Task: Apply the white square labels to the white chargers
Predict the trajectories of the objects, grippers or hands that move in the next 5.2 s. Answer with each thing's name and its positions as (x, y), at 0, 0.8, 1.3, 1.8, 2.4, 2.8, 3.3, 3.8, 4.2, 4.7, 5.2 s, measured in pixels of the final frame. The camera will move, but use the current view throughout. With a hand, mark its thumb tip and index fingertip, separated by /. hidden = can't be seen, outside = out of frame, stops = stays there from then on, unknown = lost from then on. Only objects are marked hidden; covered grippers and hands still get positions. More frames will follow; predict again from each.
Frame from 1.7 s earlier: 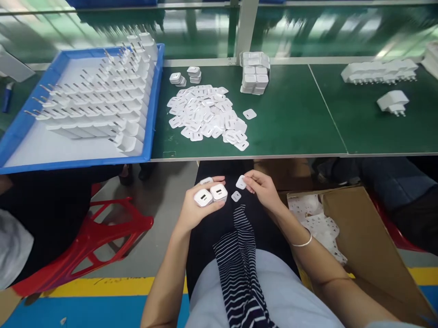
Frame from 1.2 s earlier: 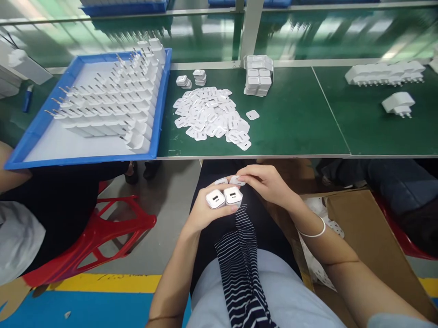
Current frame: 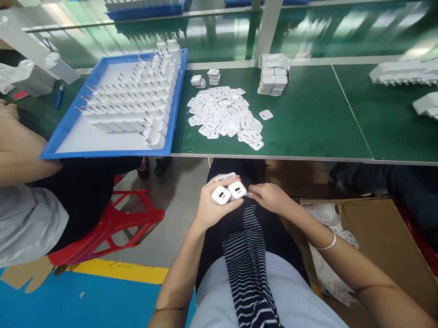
white USB charger: (221, 195) (214, 205) (216, 205) (219, 206) (221, 209) (224, 208) (225, 206) (227, 202) (226, 198) (219, 197) (222, 197)
white USB charger: (237, 190) (229, 192) (230, 193) (233, 194) (235, 196) (238, 197) (239, 195) (244, 196) (244, 194) (238, 193) (238, 190)
small stack of white square labels: (224, 177) (213, 179) (216, 178) (218, 180) (220, 181) (223, 181) (224, 180) (233, 178) (233, 175) (226, 176) (225, 176)
white square label: (250, 194) (233, 192) (233, 193) (235, 193) (236, 195) (239, 196) (240, 194) (244, 196) (244, 194) (238, 193) (238, 190)
left hand: (244, 202)/(241, 183) (236, 201)/(235, 181) (236, 202)/(236, 181) (237, 202)/(237, 182) (237, 203)/(239, 183) (240, 203)/(242, 184) (242, 201)/(243, 184) (247, 203)/(251, 184) (247, 205)/(251, 185) (245, 208)/(242, 184) (242, 203)/(242, 183)
right hand: (252, 194)/(251, 198) (235, 200)/(229, 186) (233, 201)/(229, 187) (235, 200)/(230, 185) (236, 203)/(239, 180) (238, 205)/(243, 182) (237, 203)/(242, 181) (236, 191)/(236, 179) (237, 170)/(239, 174) (235, 168)/(235, 173) (241, 170)/(241, 166)

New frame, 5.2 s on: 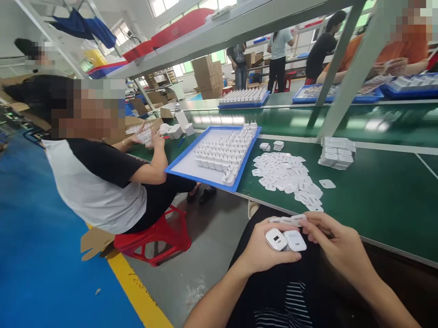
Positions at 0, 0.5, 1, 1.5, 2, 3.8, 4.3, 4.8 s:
white USB charger: (276, 240) (280, 220) (305, 221) (306, 227) (306, 229) (296, 244) (271, 243) (235, 223)
white USB charger: (295, 241) (300, 218) (327, 222) hidden hidden (308, 239) (281, 236) (250, 219)
small stack of white square labels: (283, 220) (281, 201) (303, 199) (308, 205) (307, 206) (301, 219) (274, 220) (239, 202)
white square label: (295, 241) (293, 218) (322, 223) hidden hidden (310, 239) (282, 234) (250, 218)
white square label: (298, 219) (318, 208) (323, 211) (309, 227) (307, 228) (298, 243) (272, 241) (236, 223)
left hand: (297, 258)/(301, 234) (299, 227)/(296, 209) (324, 229)/(326, 206) (325, 237)/(332, 217) (321, 237)/(330, 217) (310, 251)/(315, 228) (289, 249)/(286, 230) (260, 236)/(255, 209)
right hand: (301, 222)/(299, 218) (319, 210)/(314, 202) (329, 225)/(329, 216) (315, 234)/(313, 225) (311, 232)/(309, 223) (300, 237)/(307, 235) unknown

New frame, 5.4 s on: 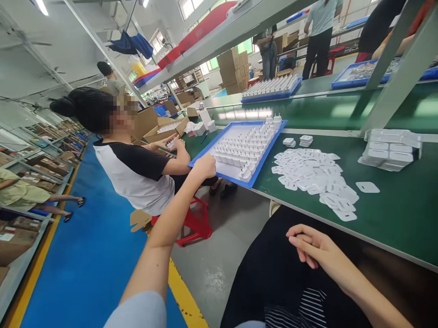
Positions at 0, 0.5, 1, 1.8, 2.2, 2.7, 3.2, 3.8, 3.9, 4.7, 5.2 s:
white USB charger: hidden hidden hidden hidden outside (326, 236) (332, 265) (330, 257) (330, 257) (329, 259) (335, 262)
white USB charger: hidden hidden hidden hidden outside (352, 232) (366, 280) (359, 266) (359, 266) (358, 265) (364, 269)
small stack of white square labels: hidden hidden (243, 150) (337, 225) (343, 223) (330, 217) (341, 240) (333, 233) (332, 232) (329, 232) (335, 236)
white square label: hidden hidden hidden hidden hidden hidden (365, 243) (376, 269) (369, 266) (361, 265) (366, 268)
right hand: (288, 235)/(286, 238) (293, 239)/(292, 241) (390, 173)/(389, 174) unknown

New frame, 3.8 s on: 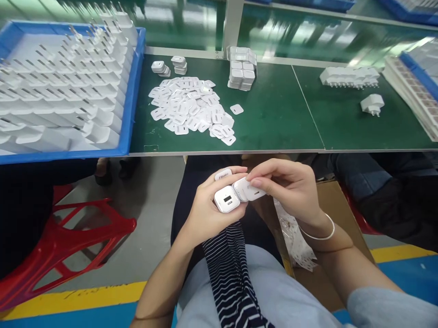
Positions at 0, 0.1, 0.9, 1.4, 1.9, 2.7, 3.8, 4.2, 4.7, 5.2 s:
white USB charger: (227, 199) (226, 198) (226, 200) (230, 200) (229, 202) (222, 203) (222, 205) (222, 203) (218, 202) (222, 200)
white USB charger: (244, 190) (243, 189) (242, 190) (246, 189) (249, 191) (242, 196) (241, 201) (240, 199) (237, 199) (243, 199)
white square label: (253, 189) (249, 189) (244, 190) (247, 189) (249, 191) (242, 196) (241, 201) (240, 199) (238, 199) (244, 199)
white square label: hidden hidden hidden hidden hidden hidden hidden hidden (233, 174) (223, 198)
left hand: (244, 203)/(252, 180) (244, 202)/(251, 179) (237, 201)/(249, 178) (241, 201)/(253, 178) (251, 204)/(258, 179) (247, 209)/(251, 185) (241, 210)/(247, 193) (241, 211)/(244, 191) (243, 216)/(242, 189) (249, 213)/(245, 195)
right hand: (248, 183)/(248, 182) (246, 184)/(246, 184) (240, 183)/(238, 183) (243, 184)/(242, 184) (254, 188)/(253, 175) (244, 213)/(244, 183) (227, 186)/(229, 179) (227, 178)/(226, 175) (232, 170)/(233, 172) (227, 197)/(226, 194)

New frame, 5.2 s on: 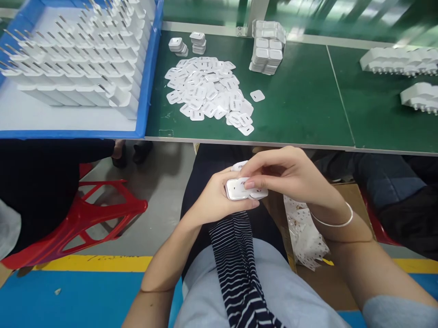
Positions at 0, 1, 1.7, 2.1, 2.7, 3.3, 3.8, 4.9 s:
white USB charger: (258, 191) (258, 194) (257, 195) (257, 196) (256, 196) (256, 196) (257, 198) (248, 186)
white square label: (258, 191) (258, 194) (257, 195) (257, 196) (256, 196) (255, 196) (257, 198) (249, 186)
white square label: (238, 189) (239, 190) (239, 192) (240, 192) (239, 192) (239, 193) (241, 196) (229, 189)
left hand: (263, 206)/(259, 188) (261, 209)/(257, 191) (261, 211)/(257, 195) (261, 210)/(258, 194) (260, 211)/(257, 192) (254, 205)/(255, 191) (254, 205)/(258, 197) (251, 202)/(253, 179)
right hand: (243, 188)/(242, 185) (239, 189)/(244, 188) (240, 189)/(245, 188) (239, 190)/(244, 189) (237, 192)/(244, 192) (236, 193)/(242, 183) (238, 195)/(246, 185) (256, 164)/(258, 159)

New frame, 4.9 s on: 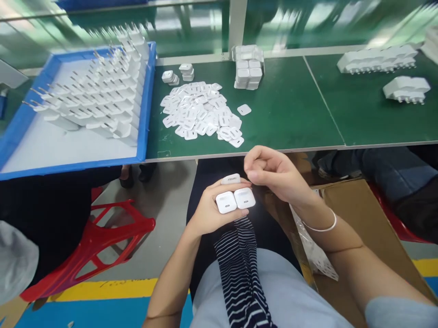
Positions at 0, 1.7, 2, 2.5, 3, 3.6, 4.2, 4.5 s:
white USB charger: (226, 202) hidden (53, 158) stops
white USB charger: (244, 198) hidden (90, 150) stops
white USB charger: (396, 89) (336, 102) (236, 160) (205, 178) (218, 203) (216, 196) (219, 197) (220, 198)
white USB charger: (407, 88) (355, 87) (251, 142) (221, 166) (239, 202) (234, 192) (236, 192) (238, 194)
small stack of white square labels: (231, 179) (55, 92) (217, 148) (204, 156) (221, 178) (215, 172) (217, 174) (218, 174)
white square label: hidden hidden hidden hidden (228, 171) (239, 191) stops
left hand: (249, 214)/(247, 190) (135, 134)/(114, 108) (257, 178)/(238, 147) (238, 177)/(226, 157) (247, 218)/(245, 190) (243, 204)/(243, 181) (244, 204)/(243, 183) (245, 206)/(246, 186)
right hand: (244, 178)/(246, 173) (323, 110)/(364, 73) (225, 172)/(260, 132) (247, 181)/(235, 160) (225, 173)/(224, 170) (238, 196)/(231, 183) (236, 197)/(228, 188) (236, 197)/(229, 190)

